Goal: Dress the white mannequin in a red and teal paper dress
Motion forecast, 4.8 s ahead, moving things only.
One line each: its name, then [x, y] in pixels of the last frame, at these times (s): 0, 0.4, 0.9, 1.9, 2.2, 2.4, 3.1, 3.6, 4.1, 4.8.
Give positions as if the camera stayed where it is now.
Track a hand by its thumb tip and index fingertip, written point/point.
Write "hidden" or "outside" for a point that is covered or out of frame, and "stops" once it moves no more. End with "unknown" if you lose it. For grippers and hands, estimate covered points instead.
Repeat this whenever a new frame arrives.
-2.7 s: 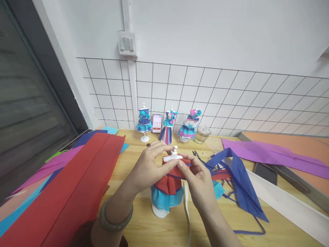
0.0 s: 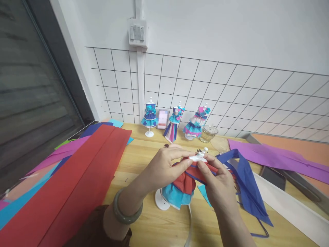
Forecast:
white mannequin in red and teal paper dress: [183, 183] [183, 183] [196, 184] [194, 189] [193, 188] [190, 192] [186, 198] [185, 199] [184, 204] [190, 213]
left hand: [191, 160]/[201, 156] [195, 161]/[199, 154] [191, 164]/[197, 155] [190, 168]/[187, 172] [187, 163]/[190, 166] [199, 169]/[199, 152] [194, 175]/[196, 162] [192, 171]/[199, 157] [194, 172]/[202, 154] [200, 185]/[207, 149]
right hand: [198, 161]/[198, 156] [197, 161]/[197, 156] [212, 156]/[211, 152] [209, 161]/[208, 159] [207, 162]/[207, 159] [203, 165]/[202, 161] [198, 174]/[195, 166] [201, 175]/[198, 167] [199, 176]/[197, 166] [211, 174]/[205, 167]

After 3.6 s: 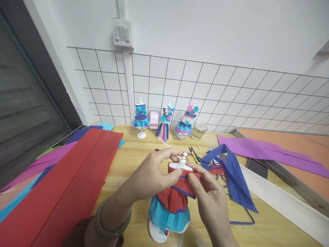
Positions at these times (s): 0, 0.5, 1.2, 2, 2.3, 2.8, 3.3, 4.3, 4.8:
white mannequin in red and teal paper dress: [173, 198] [172, 203] [178, 211] [188, 194] [188, 192] [188, 187] [185, 187] [172, 175] [170, 174]
left hand: [179, 170]/[185, 155] [181, 171]/[188, 152] [186, 183]/[192, 147] [183, 172]/[188, 168] [184, 180]/[189, 178] [196, 179]/[200, 170] [188, 168]/[189, 146] [173, 156]/[179, 144] [170, 155]/[176, 146]
right hand: [188, 173]/[186, 165] [187, 174]/[185, 164] [198, 171]/[193, 164] [213, 157]/[204, 159] [213, 154]/[203, 156] [205, 155]/[199, 158] [188, 158]/[186, 158] [185, 168]/[186, 166] [182, 172]/[179, 166]

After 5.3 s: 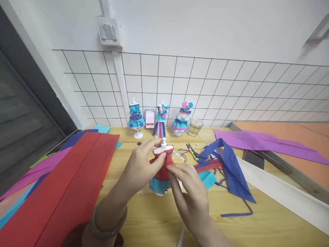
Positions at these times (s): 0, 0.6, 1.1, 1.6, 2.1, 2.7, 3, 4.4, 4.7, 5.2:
white mannequin in red and teal paper dress: [162, 172] [160, 170] [162, 178] [155, 168] [155, 167] [157, 169] [156, 173] [171, 186] [171, 186] [164, 180]
yellow and black thread snips: [192, 151] [192, 151] [192, 151] [191, 149] [200, 146] [183, 169] [177, 171] [201, 166] [200, 166] [196, 174]
left hand: [162, 152]/[166, 142] [156, 147]/[153, 128] [158, 152]/[157, 131] [150, 145]/[145, 126] [150, 144]/[146, 126] [150, 144]/[146, 127] [152, 146]/[149, 128] [175, 164]/[175, 138] [177, 165]/[177, 141] [161, 147]/[156, 131]
right hand: [173, 176]/[166, 168] [191, 181]/[190, 174] [173, 167]/[171, 172] [190, 153]/[191, 149] [200, 147]/[201, 145] [183, 171]/[180, 173] [179, 177]/[177, 186] [183, 165]/[183, 157] [182, 166]/[182, 156] [194, 180]/[188, 172]

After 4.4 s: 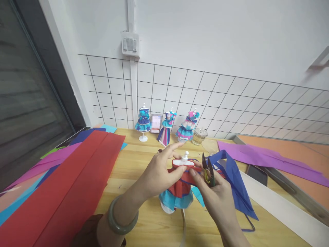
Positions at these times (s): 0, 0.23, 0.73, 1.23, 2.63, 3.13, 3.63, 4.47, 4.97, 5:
white mannequin in red and teal paper dress: [179, 188] [179, 189] [171, 182] [174, 188] [168, 171] [159, 155] [158, 159] [173, 185] [168, 192] [170, 193]
yellow and black thread snips: [208, 172] [207, 172] [201, 181] [199, 187] [227, 170] [217, 217] [204, 209] [221, 213] [233, 216] [234, 216]
left hand: [184, 168]/[185, 143] [186, 169]/[187, 146] [171, 151]/[166, 135] [175, 158]/[174, 144] [170, 150]/[168, 145] [157, 135]/[152, 134] [155, 139]/[146, 138] [165, 157]/[169, 159] [165, 159]/[170, 162] [166, 160]/[172, 163]
right hand: [191, 170]/[190, 162] [191, 170]/[189, 162] [199, 186]/[193, 179] [204, 194]/[194, 192] [218, 172]/[213, 181] [221, 221]/[205, 218] [207, 207]/[193, 208] unknown

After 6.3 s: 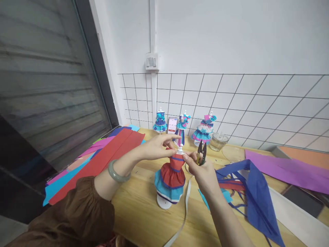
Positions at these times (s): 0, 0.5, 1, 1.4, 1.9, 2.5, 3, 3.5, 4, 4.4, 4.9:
white mannequin in red and teal paper dress: [172, 176] [171, 176] [171, 176] [171, 176] [171, 178] [172, 189] [176, 198] [167, 163] [163, 167] [166, 164] [162, 165]
yellow and black thread snips: [201, 154] [204, 155] [204, 155] [204, 154] [203, 157] [210, 174] [221, 178] [225, 198] [213, 216] [207, 217] [204, 212]
left hand: [178, 154]/[183, 139] [178, 153]/[183, 139] [176, 151]/[180, 141] [174, 155]/[170, 140] [174, 163]/[170, 143] [174, 173]/[173, 165] [182, 184]/[183, 181] [183, 191]/[178, 194] [176, 189]/[179, 181] [179, 192]/[180, 179] [183, 197]/[187, 193]
right hand: [184, 155]/[196, 162] [187, 155]/[199, 165] [183, 157]/[198, 164] [185, 156]/[198, 164] [184, 158]/[197, 165] [187, 170]/[201, 180] [197, 174]/[197, 175] [199, 186]/[197, 184] [191, 201]/[190, 199] [188, 205]/[188, 202] [183, 202]/[181, 198]

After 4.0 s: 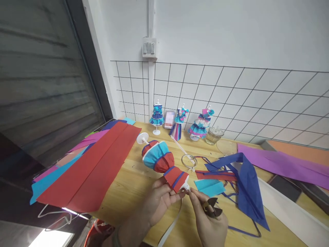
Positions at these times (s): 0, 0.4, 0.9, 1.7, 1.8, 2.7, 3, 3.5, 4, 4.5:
white mannequin in red and teal paper dress: [162, 161] [165, 159] [160, 159] [158, 152] [158, 152] [151, 158] [154, 158] [157, 158] stops
yellow and black thread snips: [212, 208] [205, 209] [202, 204] [184, 196] [183, 196] [180, 194] [181, 194] stops
left hand: [175, 184]/[179, 175] [179, 186]/[180, 174] [182, 190]/[186, 187] [176, 182]/[175, 186] [177, 183]/[175, 185] [179, 189]/[176, 187] [182, 192]/[178, 188] [186, 190]/[182, 189] [185, 195]/[181, 191] [185, 198]/[181, 193]
right hand: [191, 194]/[189, 192] [187, 197]/[187, 195] [182, 195]/[179, 191] [187, 202]/[183, 195] [185, 203]/[181, 194] [183, 204]/[179, 190] [183, 203]/[180, 191] [183, 199]/[181, 188] stops

